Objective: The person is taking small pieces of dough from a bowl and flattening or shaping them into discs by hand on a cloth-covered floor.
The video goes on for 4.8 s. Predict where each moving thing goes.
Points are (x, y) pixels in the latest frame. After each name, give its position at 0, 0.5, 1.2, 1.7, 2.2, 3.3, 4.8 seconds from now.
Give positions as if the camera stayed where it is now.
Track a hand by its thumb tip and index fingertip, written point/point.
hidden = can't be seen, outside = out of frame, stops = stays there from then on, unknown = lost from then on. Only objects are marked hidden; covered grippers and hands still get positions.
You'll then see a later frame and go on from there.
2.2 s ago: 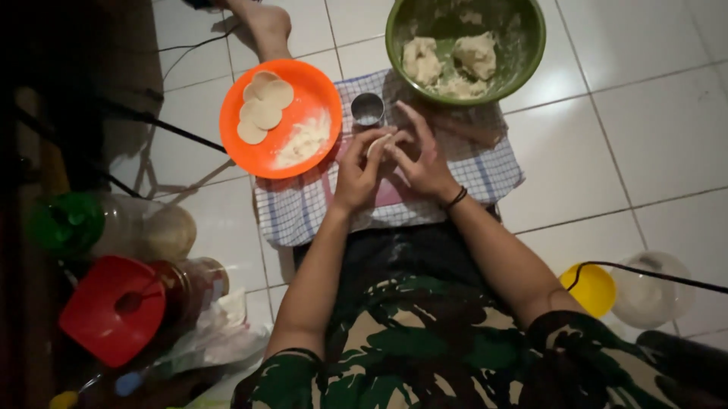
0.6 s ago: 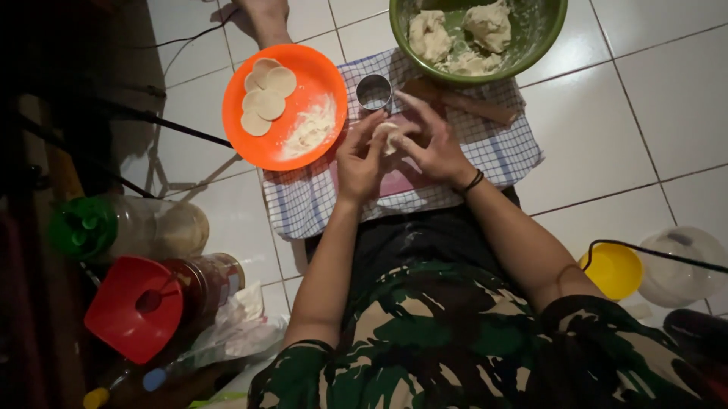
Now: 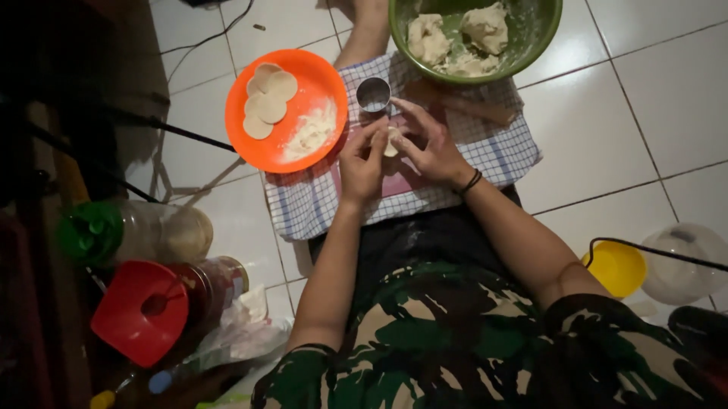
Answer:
small pale dough disc: (391, 142) (393, 143) (391, 141) (390, 143) (387, 132) (393, 134) (401, 127)
left hand: (385, 130)/(385, 115) (387, 134)/(394, 119) (384, 132)/(390, 120) (383, 131)/(388, 121) (308, 154)/(304, 145) (242, 176)/(234, 189) (343, 173)/(343, 148)
right hand: (389, 141)/(387, 101) (387, 142)/(383, 100) (393, 141)/(386, 103) (393, 141)/(386, 103) (388, 142)/(384, 116) (392, 143)/(390, 120) (402, 133)/(399, 113)

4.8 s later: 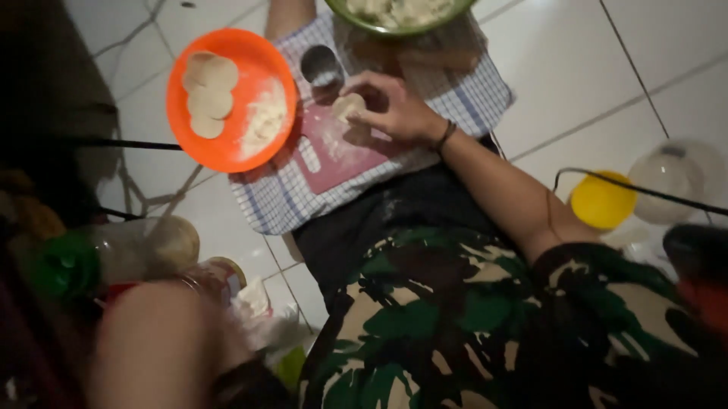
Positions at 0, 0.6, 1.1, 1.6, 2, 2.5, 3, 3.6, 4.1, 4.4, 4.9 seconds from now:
small pale dough disc: (348, 108) (333, 114) (335, 119) (339, 121) (334, 124) (336, 117) (335, 119) (336, 115) (325, 125) (332, 122) (334, 127)
left hand: (291, 177)/(286, 148) (342, 115)/(329, 95) (333, 115)/(329, 109) (340, 116)/(336, 104) (339, 115)/(338, 97) (321, 112)/(329, 93) (324, 118)/(319, 90) (322, 118)/(317, 89) (336, 117)/(322, 93) (338, 119)/(329, 105) (337, 118)/(329, 113)
right hand: (351, 114)/(342, 93) (342, 125)/(328, 99) (339, 132)/(325, 99) (339, 138)/(319, 94) (339, 134)/(323, 92) (339, 131)/(328, 67) (338, 139)/(326, 82) (336, 129)/(328, 77) (337, 136)/(320, 91) (339, 141)/(318, 93) (342, 141)/(315, 91)

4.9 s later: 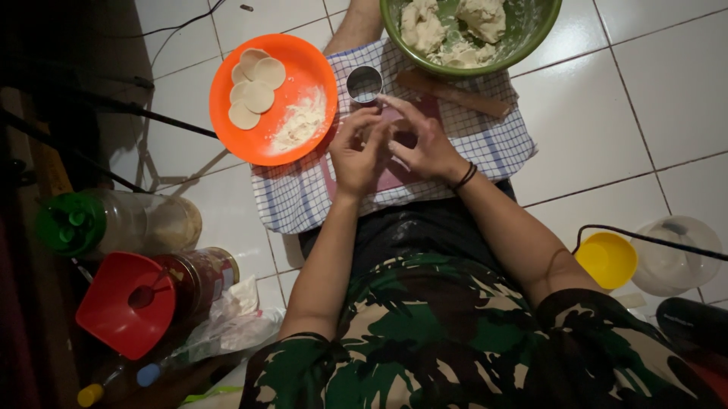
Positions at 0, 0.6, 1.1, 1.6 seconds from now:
left hand: (389, 125)/(383, 119) (386, 124)/(377, 117) (379, 125)/(375, 121) (390, 142)/(385, 127)

